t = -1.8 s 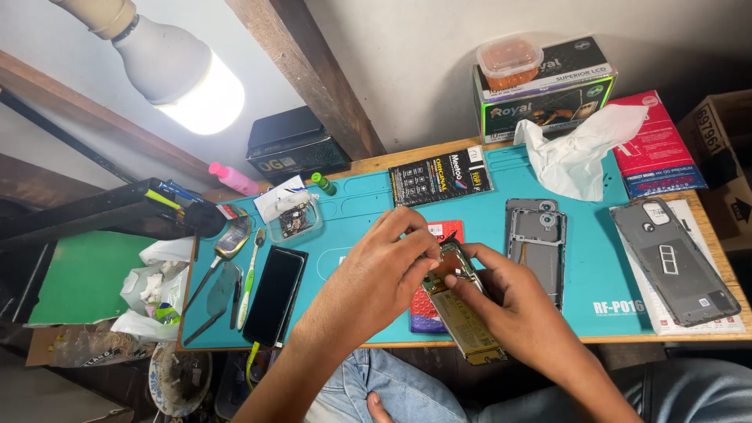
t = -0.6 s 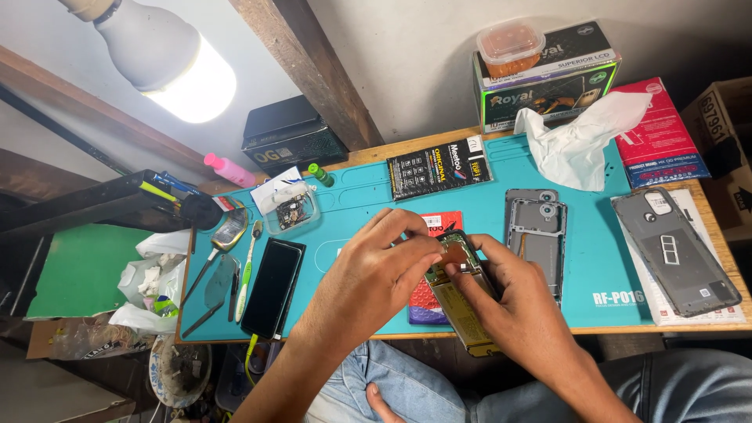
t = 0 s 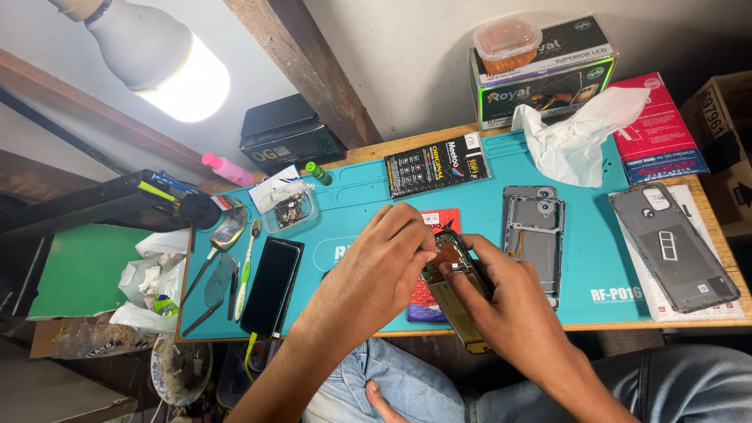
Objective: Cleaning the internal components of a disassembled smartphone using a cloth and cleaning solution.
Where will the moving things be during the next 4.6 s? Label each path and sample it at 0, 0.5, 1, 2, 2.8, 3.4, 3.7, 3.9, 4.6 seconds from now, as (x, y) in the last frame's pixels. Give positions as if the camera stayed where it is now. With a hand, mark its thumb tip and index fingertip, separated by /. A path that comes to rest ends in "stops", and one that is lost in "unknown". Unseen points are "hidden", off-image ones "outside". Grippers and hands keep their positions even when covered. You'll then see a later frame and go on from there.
opened smartphone with exposed circuit board and battery: (463, 291) (459, 288) (457, 289) (649, 216) outside (470, 284) (461, 273) (462, 277) (473, 281)
white cleaning cloth: (572, 139) (572, 139) (572, 139) (572, 139) (595, 154) (452, 298) (448, 294) (448, 303) (437, 298)
left hand: (430, 251)/(431, 256) (438, 250)/(432, 228) (425, 258)/(439, 248) (501, 213)/(499, 216) (569, 149)/(572, 149) (447, 270)/(460, 261) (456, 294)/(456, 273) (440, 283)/(455, 272) (417, 280)/(418, 277)
right hand: (447, 267)/(443, 252) (449, 260)/(445, 258) (448, 262)/(439, 249) (661, 194)/(662, 159) outside (464, 268)/(442, 272) (465, 266)/(452, 264) (463, 271)/(448, 269) (463, 280)/(464, 210)

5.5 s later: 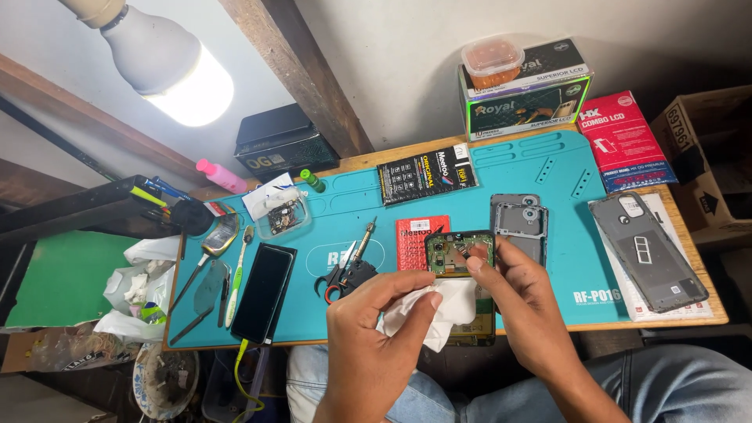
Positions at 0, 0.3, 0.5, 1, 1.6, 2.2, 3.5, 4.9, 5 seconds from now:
opened smartphone with exposed circuit board and battery: (462, 289) (459, 287) (462, 288) (458, 290) (449, 289) (451, 278) (455, 276) (463, 276) (462, 277)
white cleaning cloth: (435, 310) (441, 305) (444, 307) (440, 311) (422, 332) (428, 300) (439, 288) (419, 307) (421, 301)
left hand: (435, 296)/(433, 279) (436, 283)/(446, 269) (442, 290)/(444, 281) (438, 287)/(443, 273) (415, 273)/(420, 277) (437, 278)/(435, 258) (443, 266)/(444, 259) (431, 261)/(440, 271) (430, 265)/(434, 274)
right hand: (474, 258)/(467, 266) (472, 262)/(450, 254) (473, 262)/(461, 270) (469, 262)/(449, 259) (447, 281)/(435, 250) (471, 263)/(444, 251) (464, 273)/(437, 247) (491, 250)/(467, 239) (491, 253)/(472, 241)

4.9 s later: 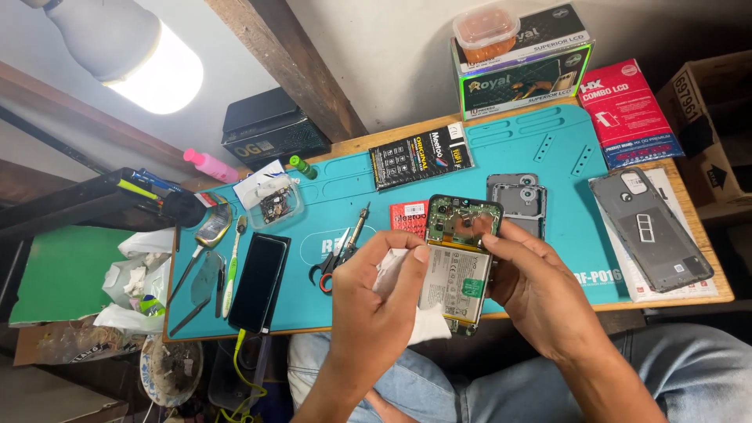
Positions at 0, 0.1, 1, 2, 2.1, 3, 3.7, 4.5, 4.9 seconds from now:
opened smartphone with exposed circuit board and battery: (457, 264) (456, 265) (454, 260) (454, 259) (453, 260) (447, 241) (444, 272) (444, 270) (446, 262)
white cleaning cloth: (409, 300) (410, 294) (426, 271) (432, 269) (432, 269) (427, 303) (405, 279) (406, 302) (410, 277)
left hand: (421, 251)/(430, 261) (419, 255)/(424, 265) (432, 250)/(439, 240) (432, 252)/(445, 241) (433, 253)/(444, 243) (434, 238)/(429, 252) (428, 251)/(424, 257) (421, 260)/(426, 243) (424, 259)/(424, 252)
right hand: (486, 237)/(461, 226) (486, 239)/(466, 227) (471, 250)/(444, 237) (467, 254)/(437, 232) (466, 256)/(440, 229) (458, 278)/(440, 217) (484, 251)/(443, 236) (485, 249)/(447, 234) (481, 254)/(461, 240)

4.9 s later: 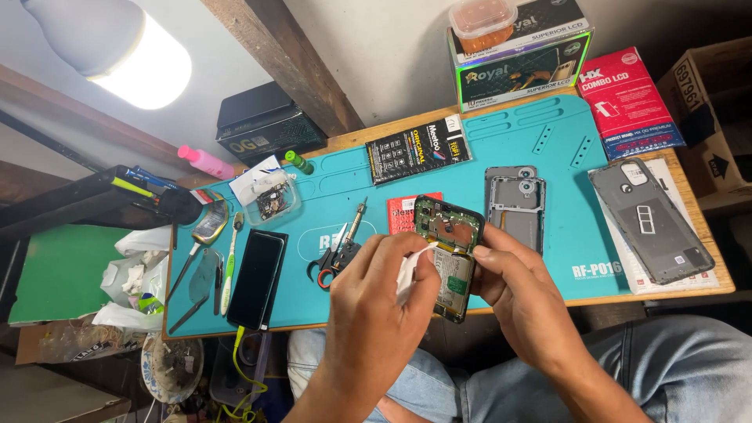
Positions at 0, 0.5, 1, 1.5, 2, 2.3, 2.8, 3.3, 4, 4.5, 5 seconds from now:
opened smartphone with exposed circuit board and battery: (445, 257) (445, 257) (445, 258) (445, 257) (442, 248) (435, 238) stops
white cleaning cloth: (408, 274) (421, 264) (421, 266) (425, 264) (420, 266) (427, 329) (423, 314) (418, 291) (426, 323) (423, 300) (413, 260)
left hand: (422, 255)/(422, 248) (428, 248)/(429, 242) (428, 248)/(430, 244) (432, 250)/(436, 240) (423, 251)/(428, 248) (422, 258)/(421, 265) (424, 245)/(426, 255) (420, 247)/(427, 254) (429, 241)/(426, 251) (424, 243)/(431, 252) (422, 244)/(425, 243)
right hand: (480, 249)/(460, 235) (472, 251)/(440, 230) (471, 253)/(441, 232) (473, 256)/(442, 228) (462, 261)/(436, 217) (456, 269)/(435, 218) (453, 269)/(432, 218) (455, 265)/(434, 216) stops

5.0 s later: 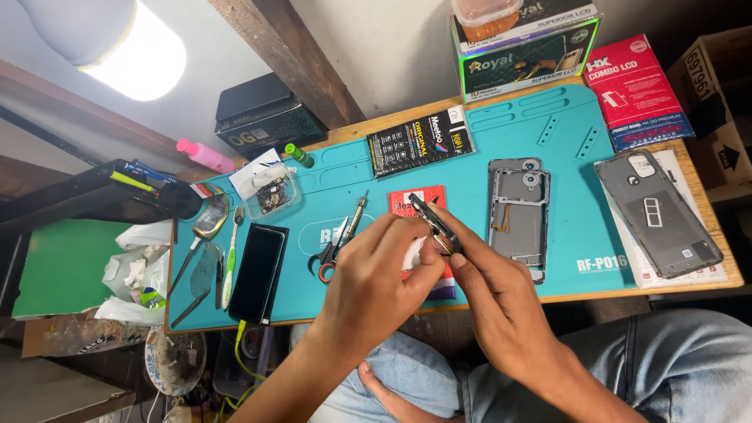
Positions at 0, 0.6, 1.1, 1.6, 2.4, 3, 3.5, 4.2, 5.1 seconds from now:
opened smartphone with exposed circuit board and battery: (437, 231) (452, 263) (452, 262) (450, 273) (449, 283) (451, 279) (453, 253) (453, 240) (456, 235)
white cleaning cloth: (414, 255) (370, 275) (406, 249) (396, 279) (385, 285) (389, 282) (399, 261) (421, 236) (434, 235)
left hand: (422, 239)/(426, 237) (366, 231)/(366, 235) (449, 225)/(437, 231) (412, 227)/(410, 251) (369, 236)/(379, 256) (375, 242)/(376, 226) (425, 229)/(424, 235) (440, 219)/(442, 208) (443, 223)/(446, 217)
right hand: (457, 257)/(436, 209) (500, 230)/(466, 215) (488, 236)/(448, 224) (491, 235)/(452, 226) (493, 242)/(457, 232) (504, 274)/(488, 243) (496, 247)/(492, 223) (486, 223)/(487, 207) (477, 226)/(444, 215)

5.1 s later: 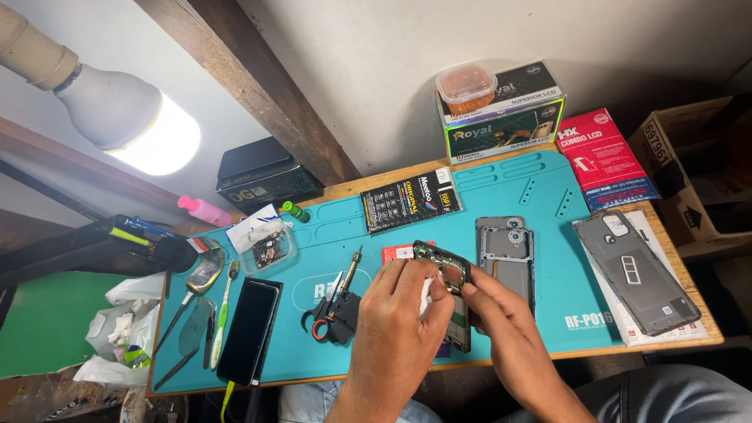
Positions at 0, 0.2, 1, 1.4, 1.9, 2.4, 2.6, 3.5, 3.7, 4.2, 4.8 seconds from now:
opened smartphone with exposed circuit board and battery: (447, 294) (441, 272) (445, 320) (441, 326) (441, 330) (441, 328) (443, 325) (448, 333) (449, 334) (450, 334) (457, 338)
white cleaning cloth: (425, 296) (428, 337) (407, 346) (413, 351) (416, 348) (415, 345) (418, 339) (419, 356) (418, 358) (419, 357) (419, 377)
left hand: (434, 284)/(436, 278) (428, 286)/(442, 287) (424, 290)/(404, 266) (444, 289)/(424, 260) (426, 276)/(419, 265) (425, 278)/(425, 269) (425, 276)/(428, 275) (427, 284)/(425, 285) (424, 289)/(426, 283) (427, 292)/(428, 287) (424, 295)/(434, 287)
right hand: (466, 285)/(435, 273) (461, 294)/(437, 255) (481, 282)/(450, 272) (475, 290)/(441, 280) (476, 295)/(441, 280) (474, 297)/(450, 278) (477, 299)/(463, 277) (479, 304)/(466, 280) (481, 301)/(470, 282) (481, 306)/(470, 285) (474, 283)/(459, 300)

